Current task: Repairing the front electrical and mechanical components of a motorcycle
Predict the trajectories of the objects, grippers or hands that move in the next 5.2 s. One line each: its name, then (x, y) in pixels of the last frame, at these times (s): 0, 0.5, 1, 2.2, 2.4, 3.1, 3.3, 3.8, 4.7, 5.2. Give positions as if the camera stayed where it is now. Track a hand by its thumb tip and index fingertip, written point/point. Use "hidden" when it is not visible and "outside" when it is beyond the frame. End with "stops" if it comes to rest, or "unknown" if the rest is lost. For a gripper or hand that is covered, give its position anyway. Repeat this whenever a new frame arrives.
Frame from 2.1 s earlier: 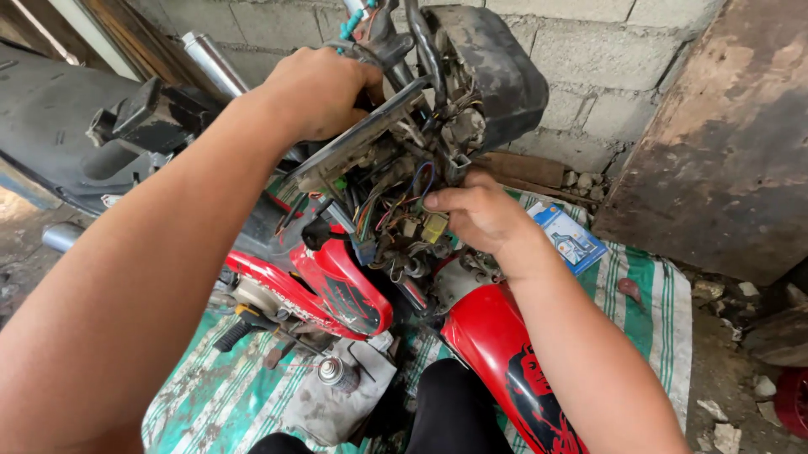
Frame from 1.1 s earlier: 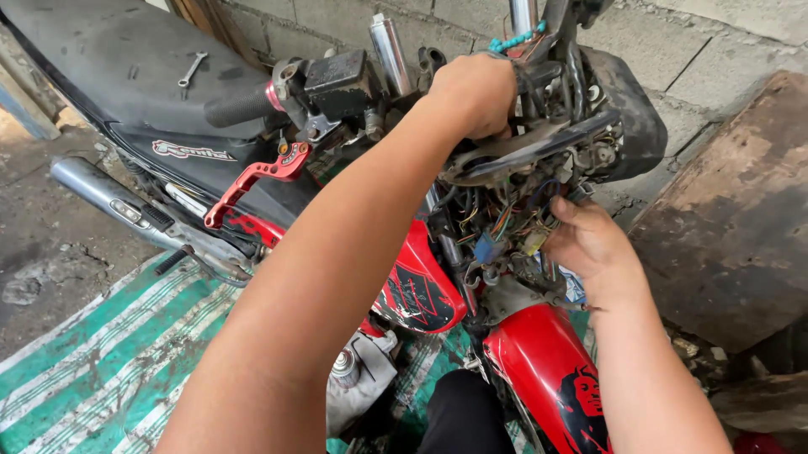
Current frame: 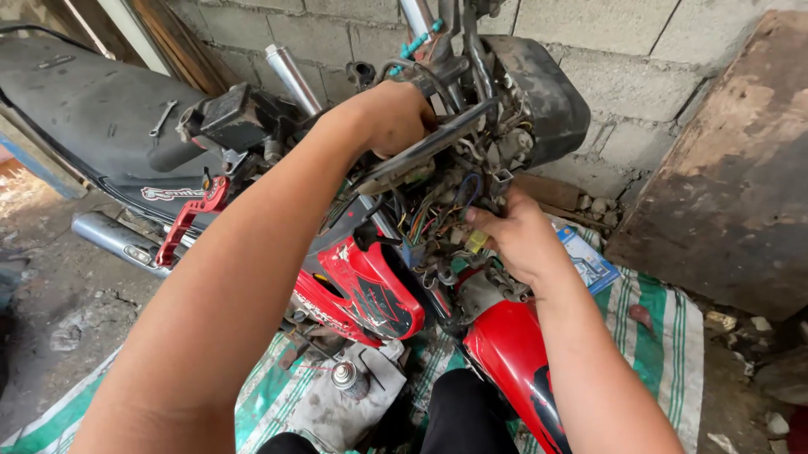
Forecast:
motorcycle handlebar and front steering assembly: (436, 139) (427, 135) (417, 125) (418, 129) (419, 122) (452, 132) (467, 127) (431, 146) (421, 141) (422, 144)
left hand: (411, 132)/(423, 134) (352, 172)/(366, 156) (493, 272)/(492, 257) (447, 246)/(449, 241) (441, 240)/(446, 236) (483, 254)/(476, 249) (482, 252)/(481, 246) (443, 253)/(445, 247) (444, 244)/(450, 236) (445, 239)/(452, 234)
right hand: (473, 217)/(471, 198) (496, 210)/(489, 201) (486, 196)/(486, 198) (488, 203)/(495, 202) (489, 207)/(497, 200) (517, 201)/(517, 208) (523, 201)/(521, 203) (478, 232)/(489, 194) (482, 243)/(485, 210) (479, 241)/(501, 189)

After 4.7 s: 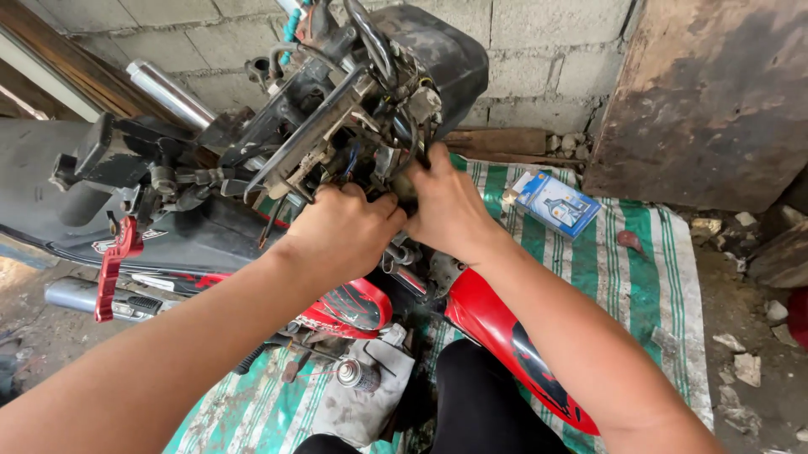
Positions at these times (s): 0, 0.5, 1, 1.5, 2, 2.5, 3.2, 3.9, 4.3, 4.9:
grey ignition switch with wire and green plug: (407, 182) (411, 183) (409, 181) (412, 180) (408, 176) (404, 163) (413, 178) (423, 194) (523, 211) (456, 365)
motorcycle handlebar and front steering assembly: (322, 124) (326, 126) (324, 126) (320, 117) (316, 113) (318, 94) (312, 109) (315, 114) (321, 98) (351, 86)
left hand: (373, 223)/(380, 213) (369, 217)/(379, 210) (379, 225)/(388, 218) (370, 217)/(388, 208) (373, 206)/(382, 203) (390, 196)/(399, 192) (388, 177)/(425, 143) (376, 166)/(419, 139) (406, 169)/(449, 151) (373, 398)/(379, 371)
right hand: (417, 212)/(412, 178) (417, 210)/(425, 152) (422, 209)/(428, 153) (416, 205)/(435, 154) (405, 206)/(431, 169) (395, 190)/(420, 150) (389, 195)/(423, 148) (407, 208)/(439, 184) (518, 228)/(528, 207) (479, 404)/(468, 337)

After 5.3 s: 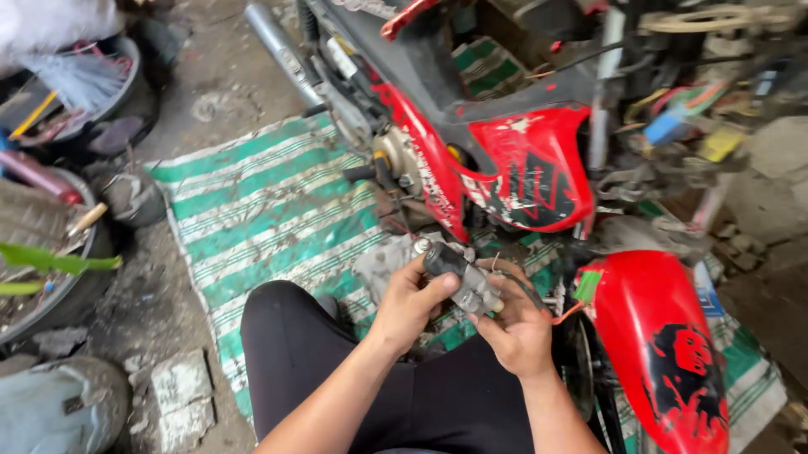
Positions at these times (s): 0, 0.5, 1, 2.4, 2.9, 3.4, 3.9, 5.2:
grey ignition switch with wire and green plug: (468, 285) (409, 282) (404, 286) (480, 231) (475, 222) (440, 222) (439, 218) (427, 213)
black ignition switch cap: (442, 260) (402, 282) (377, 273) (466, 215) (459, 209) (417, 222) (413, 221) (402, 208)
left hand: (452, 282)/(455, 271) (424, 301)/(412, 259) (384, 291)/(386, 257) (388, 262)/(392, 264) (365, 261)/(369, 260) (423, 236)/(418, 204) (421, 230)/(417, 204) (413, 221)/(405, 191)
right hand: (474, 322)/(493, 280) (515, 294)/(488, 294) (511, 275)/(485, 270) (501, 233)/(484, 220) (496, 222)/(477, 205) (455, 233)/(454, 204) (465, 212)/(447, 206) (447, 228)/(461, 195)

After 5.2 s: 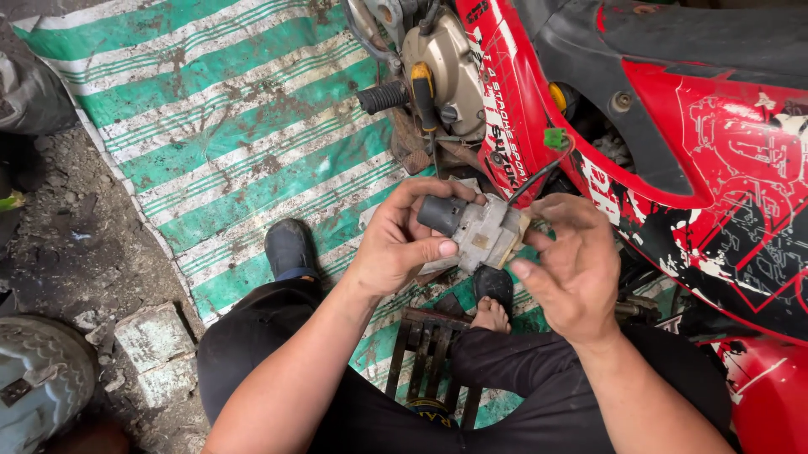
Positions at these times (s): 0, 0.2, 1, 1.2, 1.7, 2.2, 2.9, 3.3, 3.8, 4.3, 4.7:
grey ignition switch with wire and green plug: (484, 232) (492, 229) (484, 227) (484, 225) (483, 232) (489, 233) (474, 225) (467, 232) (463, 222) (476, 221) (495, 250)
black ignition switch cap: (441, 214) (447, 213) (442, 210) (439, 213) (443, 218) (447, 223) hidden hidden hidden hidden (485, 227)
left hand: (460, 248)/(450, 188) (464, 247)/(455, 189) (451, 244)/(469, 176) (460, 245)/(468, 178) (466, 262)/(486, 202) (473, 260)/(487, 201) (465, 260)/(473, 195) (449, 259)/(472, 196) (439, 249)/(473, 188) (465, 253)/(471, 182) (471, 264)/(510, 229)
right hand: (513, 262)/(544, 204) (527, 252)/(519, 197) (523, 247)/(522, 200) (516, 247)/(519, 203) (511, 250)/(520, 212) (524, 243)/(525, 213) (531, 242)/(534, 266) (527, 246)/(523, 221) (529, 242)/(525, 221) (526, 249)/(498, 245) (538, 210)/(485, 215)

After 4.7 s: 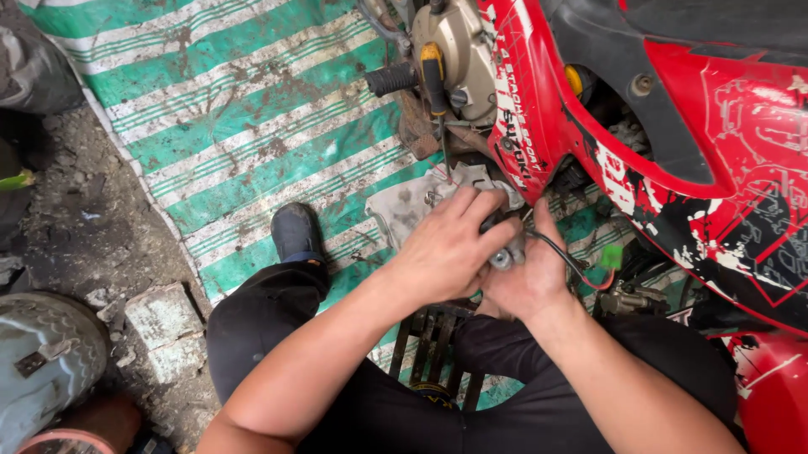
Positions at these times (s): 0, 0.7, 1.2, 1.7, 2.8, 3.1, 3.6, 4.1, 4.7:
grey ignition switch with wire and green plug: (502, 243) (503, 230) (511, 242) (526, 240) (537, 242) (531, 254) (527, 262) (525, 261) (508, 275)
black ignition switch cap: (492, 221) (491, 226) (490, 230) (487, 231) (492, 238) (485, 235) (484, 239) (478, 242) (476, 257)
left hand: (478, 257)/(519, 222) (479, 251)/(518, 190) (500, 261)/(515, 211) (499, 267)/(503, 204) (507, 264)/(512, 214) (505, 269)/(509, 213) (501, 271)/(502, 224) (493, 279)/(501, 223) (456, 241)/(486, 234)
right hand: (547, 203)/(492, 208) (541, 196)/(489, 199) (546, 211)/(522, 211) (560, 225)/(527, 205) (552, 251)/(552, 210) (514, 270)/(541, 227) (502, 282)/(547, 239) (490, 283)/(530, 225) (483, 332)/(520, 213)

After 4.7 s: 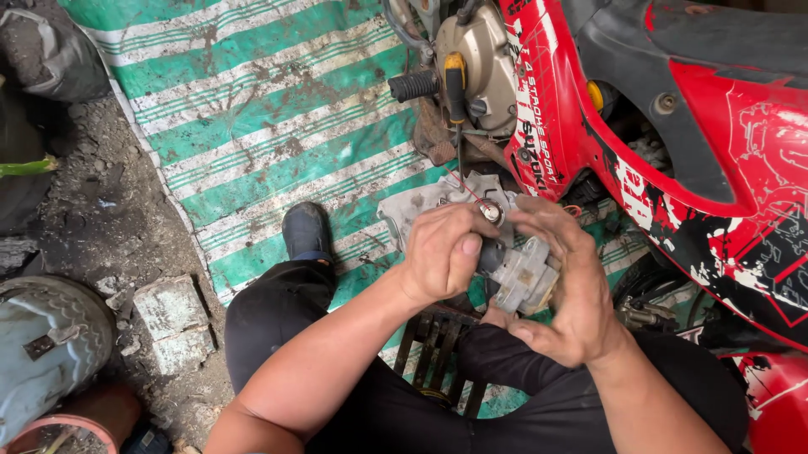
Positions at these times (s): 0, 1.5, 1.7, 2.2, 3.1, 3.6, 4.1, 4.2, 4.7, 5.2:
grey ignition switch with wire and green plug: (520, 274) (518, 256) (519, 255) (507, 231) (488, 251) (491, 288) (514, 259) (514, 255) (503, 248) (508, 250)
black ignition switch cap: (489, 255) (486, 229) (488, 228) (501, 247) (461, 208) (369, 137) (439, 200) (440, 202) (451, 230) (469, 250)
left hand: (470, 238)/(499, 233) (473, 195)/(492, 204) (481, 210)/(502, 206) (517, 274)/(522, 225) (483, 196)/(490, 200) (377, 124)/(388, 142) (449, 165)/(450, 187) (451, 168)/(454, 186) (490, 263)/(504, 217) (502, 271)/(514, 241)
right hand: (493, 330)/(534, 213) (494, 268)/(539, 218) (486, 277)/(533, 218) (497, 263)/(513, 201) (464, 288)/(501, 229) (472, 323)/(499, 270) (480, 297)/(531, 242) (484, 290)/(538, 240) (479, 257)/(523, 237) (489, 237)/(508, 215)

